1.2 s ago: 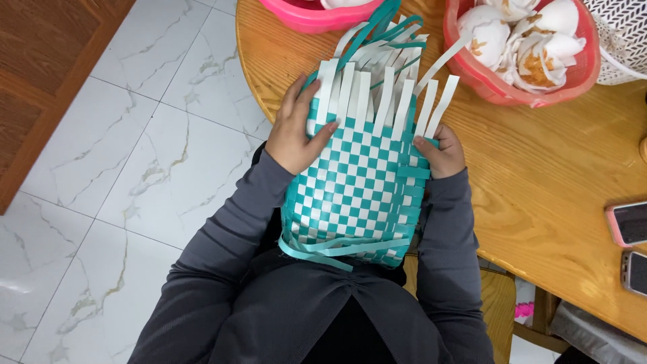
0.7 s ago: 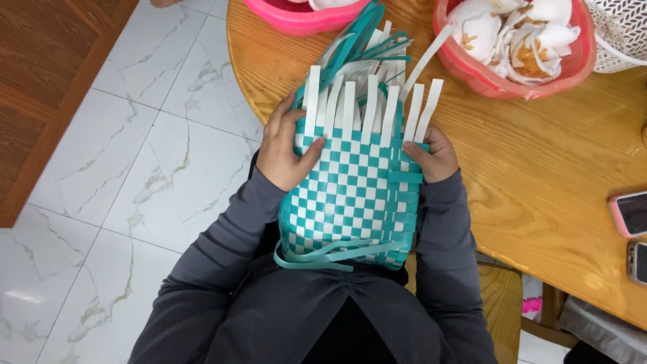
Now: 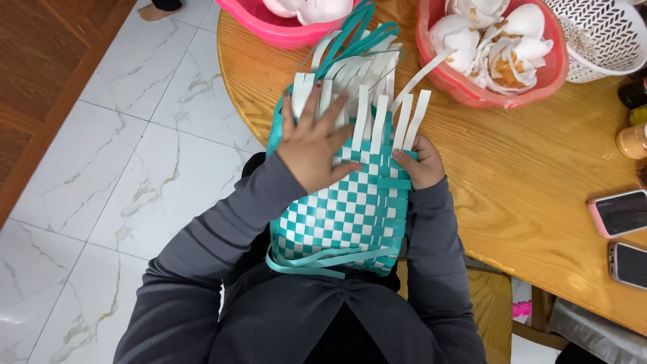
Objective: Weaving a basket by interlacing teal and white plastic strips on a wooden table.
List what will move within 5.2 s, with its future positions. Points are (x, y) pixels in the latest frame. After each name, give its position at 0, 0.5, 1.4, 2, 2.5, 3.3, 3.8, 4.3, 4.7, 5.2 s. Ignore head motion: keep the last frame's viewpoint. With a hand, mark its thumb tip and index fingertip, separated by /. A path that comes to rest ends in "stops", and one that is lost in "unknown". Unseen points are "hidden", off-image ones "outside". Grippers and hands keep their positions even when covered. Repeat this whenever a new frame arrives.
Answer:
teal and white woven basket: (342, 180) (338, 180) (347, 181) (338, 179) (337, 175) (333, 169) stops
left hand: (361, 167)/(348, 131) (359, 172)/(345, 148) (292, 195)/(275, 152) (389, 181)/(390, 140) (407, 151)/(397, 149) (396, 141)/(383, 147) (396, 142)/(384, 145) (396, 142)/(387, 145) (396, 141)/(388, 144) (396, 143)/(380, 149)
right hand: (395, 149)/(404, 150) (385, 152)/(396, 153) (409, 167)/(414, 174) (395, 170)/(397, 163) (394, 160)/(401, 153) (393, 182)/(394, 174) (387, 202)/(405, 169) (404, 192)/(409, 178) (392, 197)/(389, 199) (396, 185)/(404, 197)

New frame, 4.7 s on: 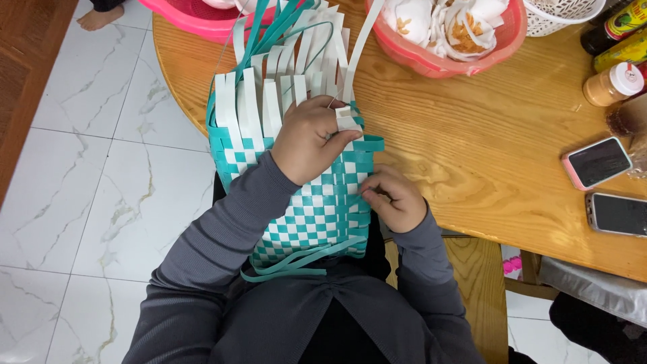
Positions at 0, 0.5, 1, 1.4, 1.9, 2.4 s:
left hand: (359, 131)/(351, 134) (358, 132)/(344, 141) (361, 132)/(344, 146) (360, 130)/(343, 143) (361, 122)/(348, 130) (358, 119)/(350, 126)
right hand: (365, 189)/(362, 190) (368, 175)/(378, 186) (366, 171)/(372, 183) (358, 177)/(375, 171) (360, 181)/(385, 155) (394, 167)/(384, 161)

